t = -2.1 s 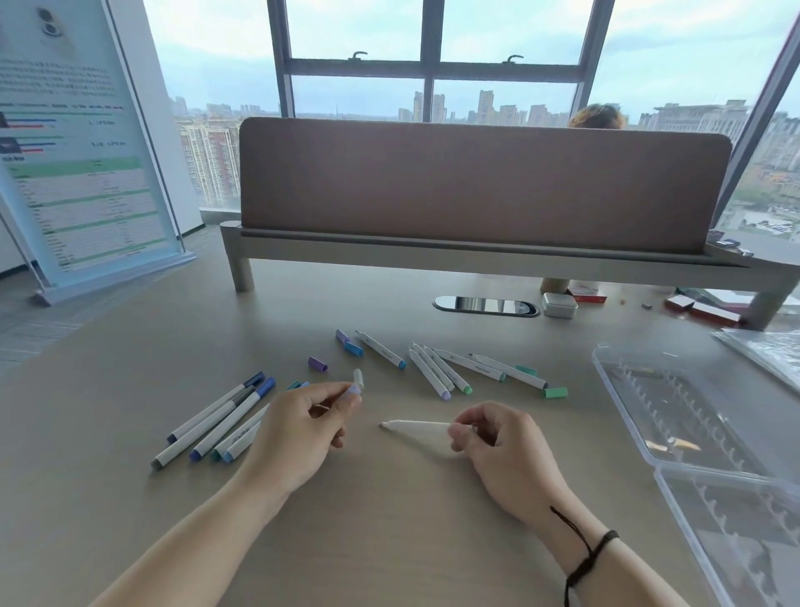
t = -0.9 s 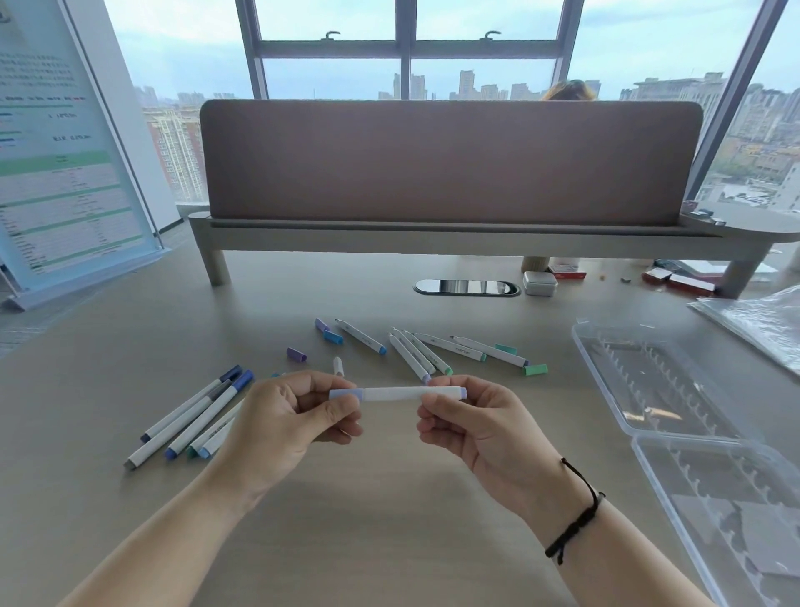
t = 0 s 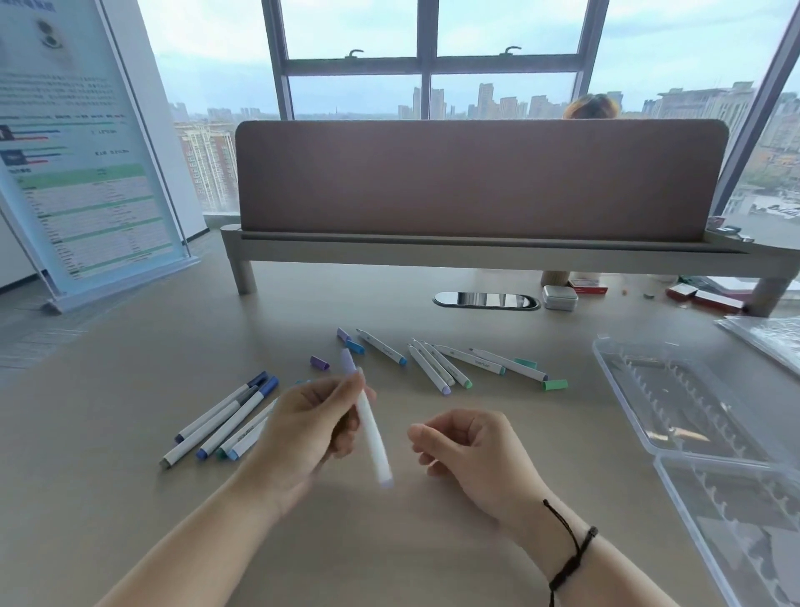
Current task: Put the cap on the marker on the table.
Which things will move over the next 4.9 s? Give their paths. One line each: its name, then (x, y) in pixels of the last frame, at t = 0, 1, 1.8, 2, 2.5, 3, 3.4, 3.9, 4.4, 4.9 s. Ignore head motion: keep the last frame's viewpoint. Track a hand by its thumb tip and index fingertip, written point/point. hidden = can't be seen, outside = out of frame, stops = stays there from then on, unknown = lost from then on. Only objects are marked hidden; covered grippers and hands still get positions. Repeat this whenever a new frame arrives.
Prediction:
white marker with pale lavender end: (371, 432) (244, 446) stops
white marker with lilac end: (429, 369) (423, 365) (424, 383) (420, 387) (435, 389) (438, 397) (436, 399) (435, 397) (427, 404) (425, 410)
lilac cap: (342, 334) (342, 334) (342, 334) (342, 334) (357, 349) (375, 369) (357, 399) (374, 402) (368, 406) (366, 410)
left hand: (374, 374)/(375, 408) (366, 411)/(356, 405) (337, 392)/(332, 392) (315, 355)/(325, 355) (332, 344)/(353, 335) (379, 375)/(387, 367) (366, 396)/(371, 397) (374, 400)/(384, 409) (380, 414)/(388, 402) (392, 408)/(389, 403)
right hand: (407, 428)/(416, 446) (435, 375)/(443, 391) (445, 409)/(441, 416) (444, 408)/(442, 411) (452, 400)/(450, 399) (444, 405)/(450, 397) (447, 404)/(448, 398) (450, 396)/(447, 398) (441, 411)/(435, 406) (431, 418)/(431, 415)

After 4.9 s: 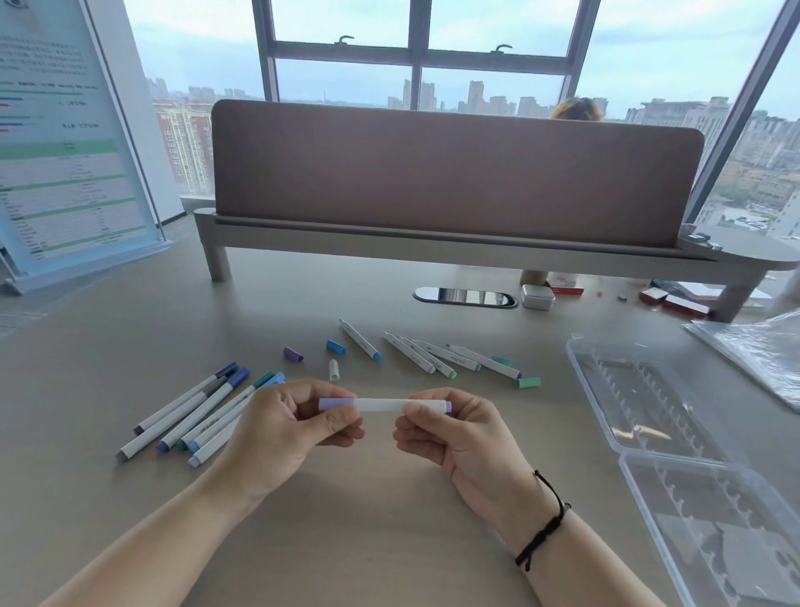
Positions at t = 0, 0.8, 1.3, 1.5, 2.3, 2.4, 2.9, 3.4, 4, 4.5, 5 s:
white marker with lilac end: (398, 405) hidden hidden hidden (203, 434) stops
lilac cap: (336, 404) (282, 401) (256, 385) (247, 392) stops
white marker with blue end: (360, 339) (360, 339) (360, 339) (360, 339) (356, 337) (354, 335) (377, 355) (410, 400) (410, 400) (405, 407) (404, 406)
blue cap: (335, 347) (335, 347) (335, 347) (335, 347) (335, 347) (335, 347) (335, 347) (335, 347) (355, 335) (313, 399) (320, 398)
left hand: (363, 402)/(361, 397) (293, 396)/(282, 396) (235, 388)/(253, 389) (236, 387)/(252, 390) (324, 389)/(322, 392) (323, 386)/(320, 389) (319, 384)/(319, 380) (311, 356)/(331, 343) (349, 337)/(357, 336) (327, 411)/(324, 394) (333, 407)/(331, 393)
right hand: (403, 414)/(404, 410) (389, 420)/(392, 436) (389, 420)/(391, 434) (389, 420)/(391, 434) (365, 346)/(380, 352) (360, 345)/(376, 356) (384, 376)/(387, 384) (422, 406)/(426, 403) (421, 410)/(429, 403) (420, 414)/(424, 407) (421, 416)/(423, 409)

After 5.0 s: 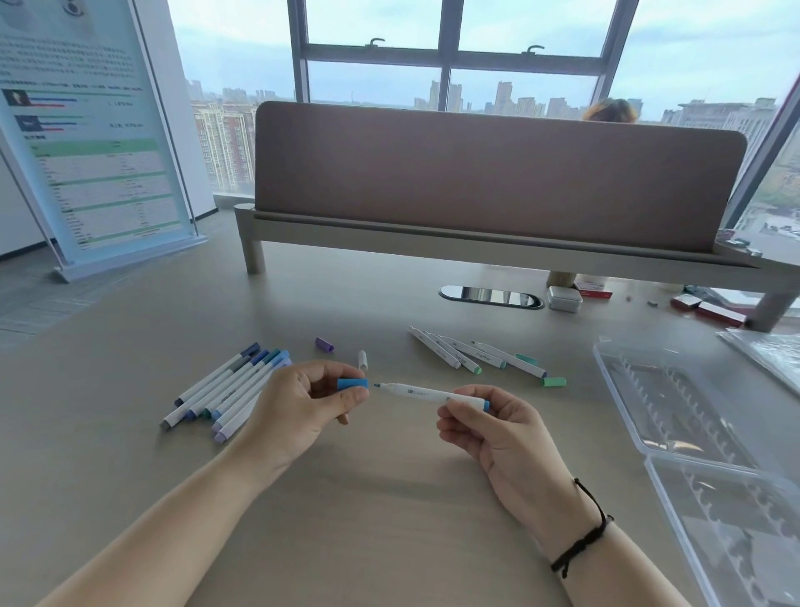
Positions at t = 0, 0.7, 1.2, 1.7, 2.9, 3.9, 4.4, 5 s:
white marker with blue end: (432, 395) (434, 402) (432, 403) (428, 404) hidden (260, 412) stops
blue cap: (354, 383) (371, 398) (371, 400) (368, 402) hidden (299, 376) stops
white marker with purple end: (510, 359) (510, 359) (510, 359) (510, 359) (510, 359) (510, 359) (510, 359) (493, 333)
purple cap: (324, 344) (324, 344) (324, 344) (324, 344) (324, 344) (385, 418) (383, 403) (381, 390)
left hand: (365, 393)/(364, 380) (383, 406)/(386, 401) (387, 407)/(388, 401) (390, 416)/(391, 398) (310, 353)/(321, 339) (372, 417)/(384, 419) (394, 409)/(397, 400) (390, 398)/(392, 384)
right hand: (450, 405)/(452, 399) (446, 408)/(439, 407) (440, 409)/(438, 406) (435, 418)/(434, 402) (435, 406)/(435, 408) (437, 402)/(435, 404) (529, 362)/(533, 353) (513, 350)/(513, 343)

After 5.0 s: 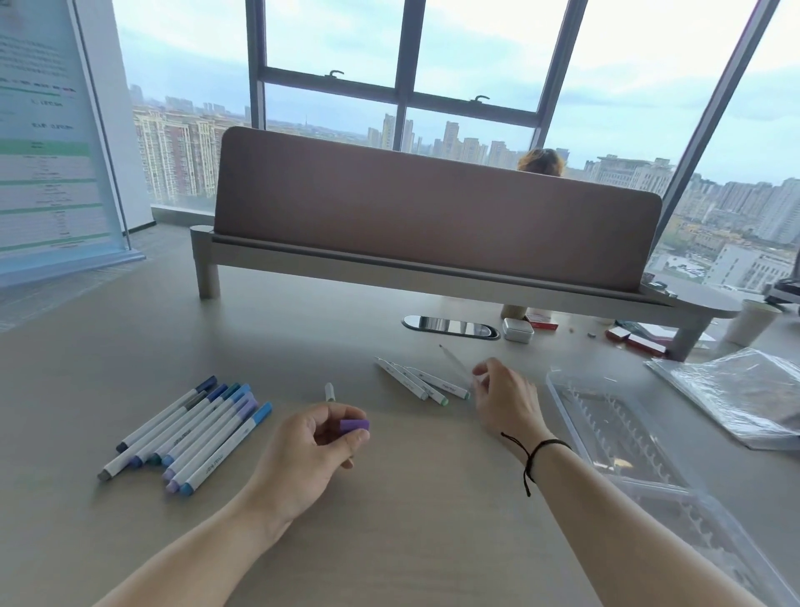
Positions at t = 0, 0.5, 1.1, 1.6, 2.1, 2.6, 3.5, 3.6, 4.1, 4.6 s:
white marker with purple end: (459, 364) (415, 409) (422, 426) (421, 429) (419, 430) (418, 432) (336, 417) (272, 440) (271, 430) (251, 437)
purple cap: (354, 426) (346, 414) (355, 418) (361, 424) (364, 427) (362, 428) (298, 366) (286, 367) (289, 421) (280, 417)
left hand: (363, 435)/(366, 420) (352, 424)/(358, 414) (359, 423)/(366, 421) (368, 425)/(374, 432) (374, 439)/(377, 425) (373, 440)/(376, 427) (317, 374)/(320, 387) (291, 375)/(290, 394) (273, 415)/(290, 405) (281, 421)/(305, 391)
right hand: (478, 381)/(477, 374) (436, 434)/(428, 427) (431, 432)/(433, 425) (428, 436)/(428, 428) (427, 438)/(425, 431) (426, 440)/(423, 435) (400, 450)/(405, 458) (405, 449)/(409, 458) (399, 453)/(403, 465) (401, 446)/(404, 448)

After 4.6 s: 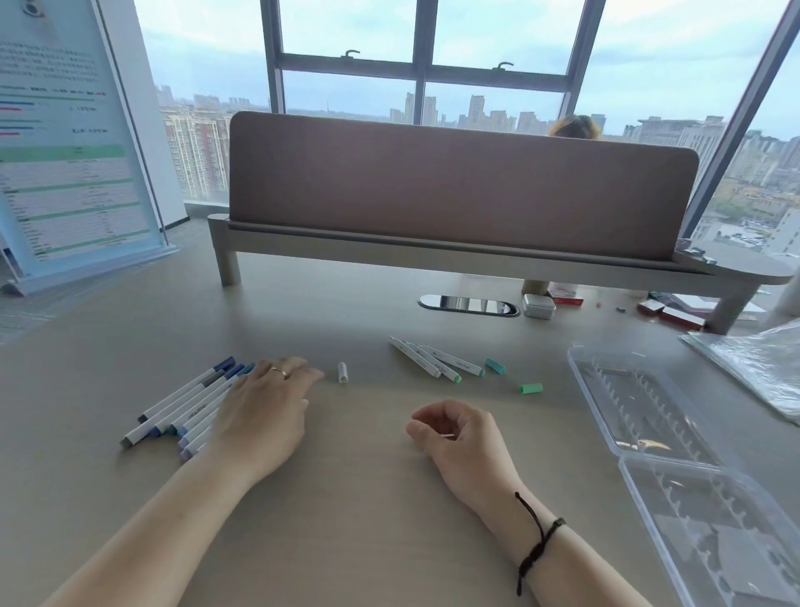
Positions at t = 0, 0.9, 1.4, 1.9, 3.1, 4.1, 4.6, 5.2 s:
white marker with purple end: (269, 413) (237, 425) stops
purple cap: (292, 394) (277, 386) stops
white marker with pale grey end: (416, 357) (412, 402) (429, 419) (456, 407) (445, 399) (440, 409) (439, 411) (349, 418)
pale grey cap: (342, 372) (342, 372) (359, 383) (378, 395) (373, 398) (379, 404) (378, 407) (338, 353)
left hand: (295, 399)/(316, 370) (308, 398)/(345, 358) (317, 388)/(354, 351) (372, 390)/(369, 399) (375, 403)/(381, 394) (383, 407)/(392, 408) (383, 409)/(392, 411) (354, 360)/(350, 376)
right hand: (409, 421)/(412, 423) (432, 423)/(436, 431) (437, 425)/(440, 430) (457, 406)/(460, 404) (454, 406)/(455, 398) (447, 415)/(443, 412) (447, 417)/(443, 417) (411, 433)/(415, 439)

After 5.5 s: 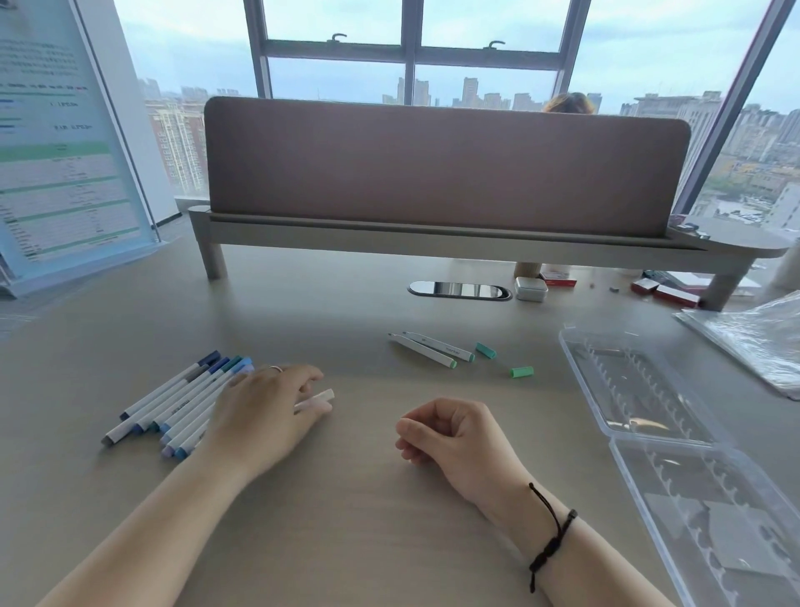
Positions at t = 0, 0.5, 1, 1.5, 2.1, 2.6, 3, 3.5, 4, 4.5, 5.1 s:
white marker with pale grey end: (304, 404) (274, 388) (254, 402) (232, 416) stops
pale grey cap: (324, 397) (287, 371) (277, 366) stops
white marker with green end: (424, 349) (424, 349) (424, 349) (424, 349) (412, 349) (425, 357) (449, 347) (517, 320) (433, 365) (401, 391) (403, 388)
green cap: (521, 372) (521, 372) (521, 372) (521, 372) (521, 372) (521, 372) (521, 372) (458, 378) (391, 385) (321, 393) (319, 401)
left hand: (332, 393)/(324, 372) (257, 396)/(284, 383) (263, 388)/(279, 377) (355, 404)/(365, 385) (349, 402)/(357, 387) (357, 412)/(366, 400) (428, 411)/(434, 420) unknown
right hand: (397, 425)/(398, 432) (396, 426)/(397, 433) (396, 425)/(399, 433) (397, 425)/(400, 432) (429, 357)/(435, 365) (433, 387)/(429, 396) (446, 382)/(443, 394) (501, 349)/(495, 361) (439, 394)/(441, 402) stops

